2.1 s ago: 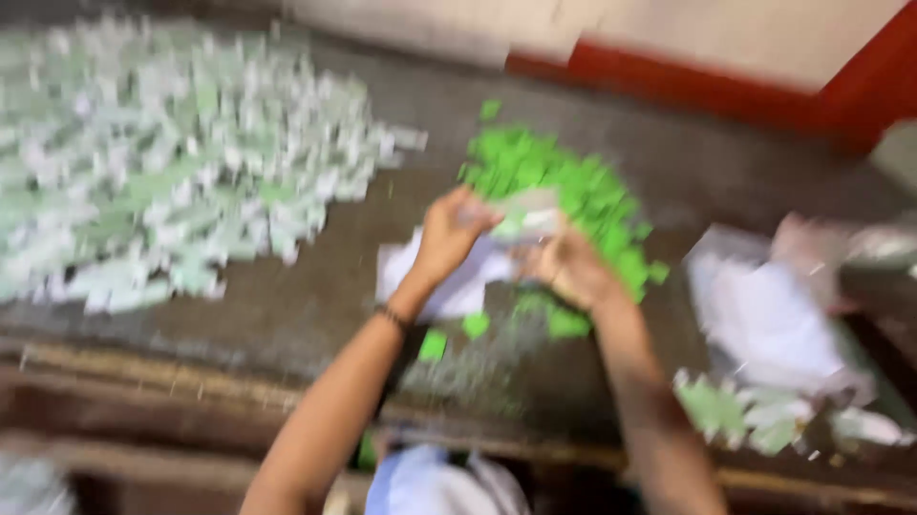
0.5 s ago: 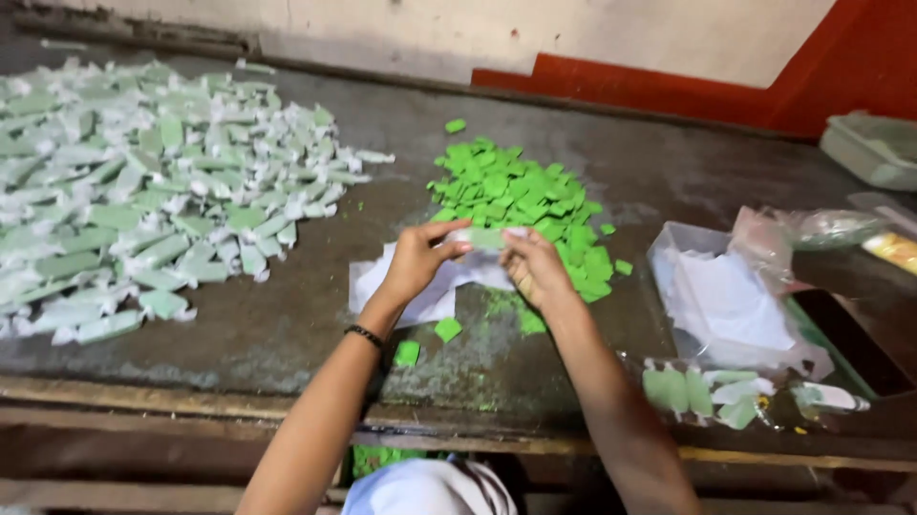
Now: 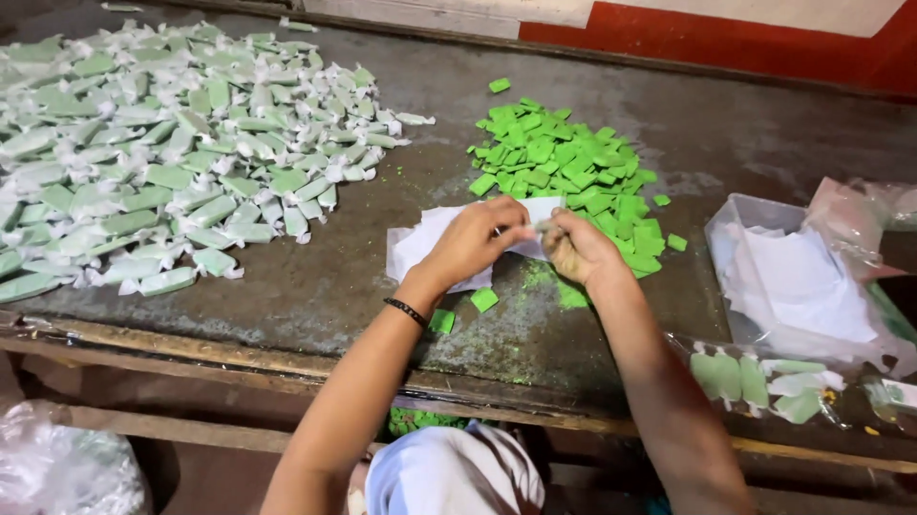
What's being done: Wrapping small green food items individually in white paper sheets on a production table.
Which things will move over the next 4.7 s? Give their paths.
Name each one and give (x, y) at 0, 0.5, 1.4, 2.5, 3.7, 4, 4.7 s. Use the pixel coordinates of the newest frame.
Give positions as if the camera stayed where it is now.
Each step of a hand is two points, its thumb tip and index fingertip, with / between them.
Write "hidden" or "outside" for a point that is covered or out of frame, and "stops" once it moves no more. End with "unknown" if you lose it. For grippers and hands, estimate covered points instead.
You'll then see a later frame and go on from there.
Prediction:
white paper wrapper: (536, 217) (507, 215) (487, 198) (477, 191) (507, 202) (515, 203) (508, 212)
white paper wrapper: hidden (510, 221) (529, 226) (540, 215) (516, 246) stops
left hand: (535, 234)/(519, 238) (495, 225)/(463, 195) (466, 194)/(454, 198) (445, 192)/(445, 193) (490, 195)/(493, 196) (497, 201)/(498, 200) (510, 207)/(501, 189)
right hand: (548, 225)/(559, 216) (529, 228)/(536, 222) (541, 227)/(555, 220) (540, 216)/(551, 236) (538, 202)/(547, 193) (524, 210)/(534, 197) (519, 210)/(519, 205)

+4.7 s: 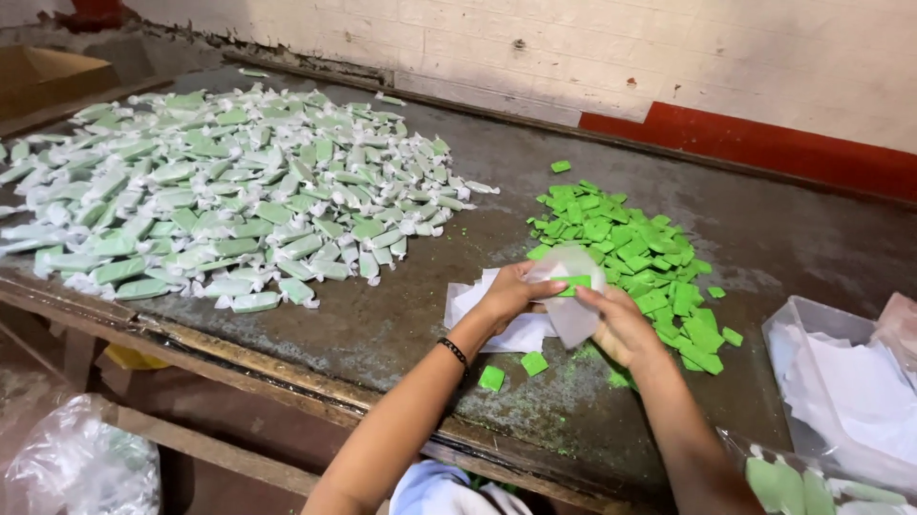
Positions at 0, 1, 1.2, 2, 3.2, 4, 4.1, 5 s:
green candy piece: (572, 285) (572, 282) (573, 282) (572, 284) (568, 297) (576, 287) (572, 288) (552, 184)
white paper wrapper: (567, 290) (579, 288) (577, 283) (578, 283) (565, 287) (581, 287) (578, 289) (552, 184)
left hand: (570, 286)/(561, 267) (567, 283)/(562, 274) (564, 275)/(558, 272) (571, 275)/(561, 273) (568, 293)/(558, 242) (570, 297)/(570, 285) (568, 296)/(568, 282) (536, 239)/(522, 203)
right hand: (578, 290)/(576, 285) (589, 282)/(599, 286) (578, 285)/(588, 282) (577, 285)/(588, 283) (577, 297)/(595, 257) (582, 302)/(586, 286) (586, 290)/(590, 285) (621, 271)/(613, 280)

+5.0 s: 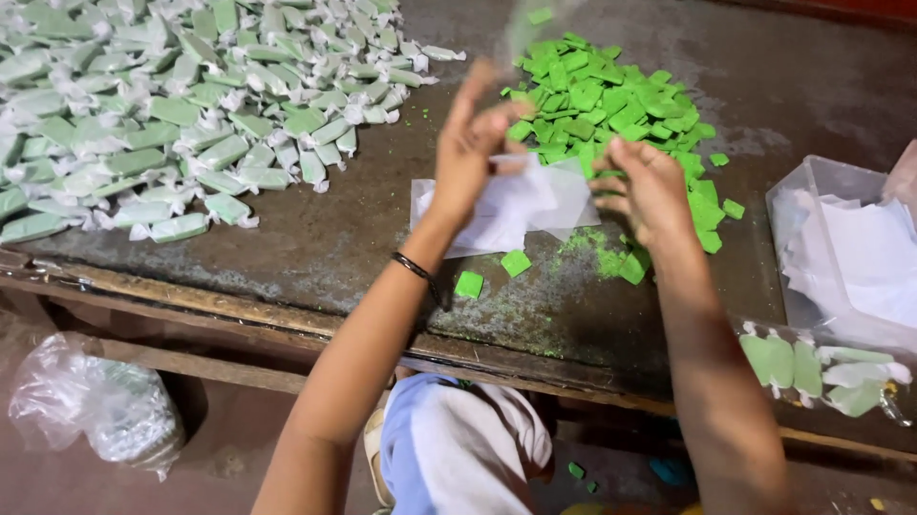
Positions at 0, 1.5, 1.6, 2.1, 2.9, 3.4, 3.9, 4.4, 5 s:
green candy piece: hidden (583, 153) (589, 142) (534, 173) (545, 175) (554, 171) (577, 154) (554, 164) (567, 163)
white paper wrapper: hidden (495, 148) (510, 157) (528, 176) (548, 178) (556, 174) (580, 154) (560, 144) (567, 162)
left hand: (506, 112)/(486, 60) (477, 137)/(474, 140) (487, 146)/(483, 149) (520, 160)/(517, 167) (548, 170)/(533, 144) (541, 159)/(535, 171) (545, 187)/(547, 112) (541, 159)/(533, 144) (556, 170)/(557, 160)
right hand: (615, 143)/(605, 156) (590, 177)/(591, 162) (608, 154)/(605, 138) (549, 187)/(541, 185) (559, 182)/(582, 138) (565, 184)/(569, 165) (591, 164)/(592, 156) (575, 172)/(584, 120) (585, 163)/(592, 156)

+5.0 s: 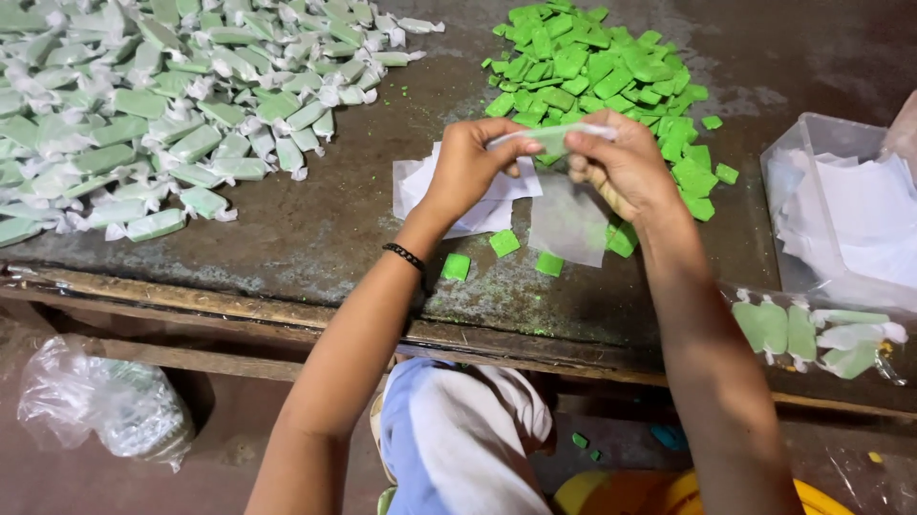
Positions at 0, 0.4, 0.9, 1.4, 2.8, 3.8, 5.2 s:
white paper wrapper: (569, 223) (569, 223) (569, 223) (549, 134) (523, 147) (552, 150) (547, 121)
green candy piece: (552, 139) (555, 132) (464, 22) hidden hidden hidden hidden
white paper wrapper: (552, 137) (555, 132) (463, 28) hidden hidden hidden hidden
green candy piece: hidden hidden hidden hidden (542, 163) (546, 152) (553, 139)
left hand: (540, 147)/(541, 137) (529, 128)/(531, 150) (458, 83)/(466, 69) (528, 138)/(521, 129) (510, 141)/(525, 151) (537, 156)/(537, 155) (535, 143)/(524, 102)
right hand: (571, 138)/(578, 129) (590, 113)/(598, 124) (591, 124)/(582, 133) (596, 128)/(616, 117) (539, 168)/(537, 168) (563, 150)/(565, 140) (566, 144)/(601, 78)

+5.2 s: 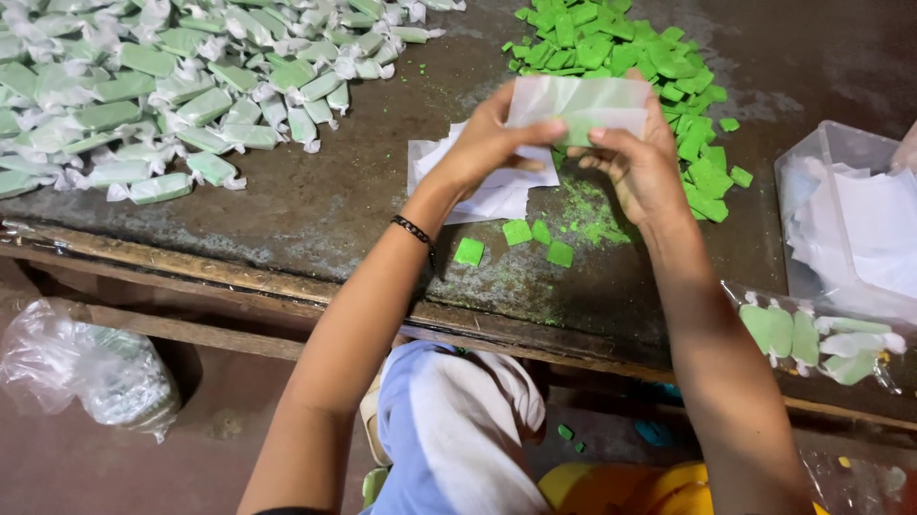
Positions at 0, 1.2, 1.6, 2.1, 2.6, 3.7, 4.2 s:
white paper wrapper: (577, 110) (585, 132) hidden hidden hidden hidden hidden
green candy piece: hidden hidden hidden (619, 142) (588, 143) (567, 132) (570, 131)
white paper wrapper: hidden hidden (509, 155) (512, 149) (510, 146) (561, 136) (576, 134)
left hand: (564, 132)/(552, 89) (570, 141)/(547, 151) (493, 58)/(454, 21) (461, 129)/(461, 123) (474, 137)/(466, 129) (563, 134)/(555, 97) (547, 110)/(546, 104)
right hand: (593, 136)/(632, 70) (616, 113)/(625, 120) (664, 119)/(664, 117) (627, 139)/(618, 124) (600, 142)/(609, 128) (589, 129)/(592, 128) (590, 136)/(591, 125)

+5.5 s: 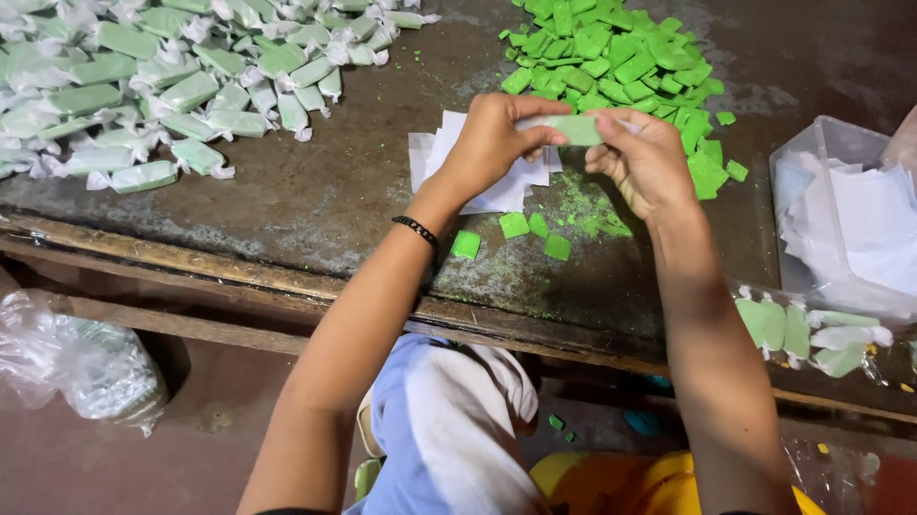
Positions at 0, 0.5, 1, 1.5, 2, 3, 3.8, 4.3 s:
green candy piece: (576, 130) (597, 151) hidden hidden hidden hidden hidden hidden
white paper wrapper: (572, 130) (597, 151) hidden hidden hidden hidden hidden hidden
green candy piece: hidden hidden (679, 207) (562, 160) (572, 141) (586, 104) (608, 101) (575, 134)
white paper wrapper: hidden (495, 144) (495, 144) (490, 137) (484, 111) (598, 101) (621, 92) (580, 115)
left hand: (569, 140)/(571, 110) (587, 177)/(554, 168) (426, 56)/(418, 57) (449, 136)/(435, 129) (434, 91)/(445, 93) (500, 82)/(507, 39) (527, 121)/(528, 23) (572, 129)/(543, 81)
right hand: (599, 122)/(588, 118) (607, 122)/(624, 125) (678, 180)/(688, 172) (563, 180)/(564, 165) (593, 153)/(590, 141) (606, 116)/(604, 112) (625, 112)/(624, 108) (580, 135)/(616, 66)

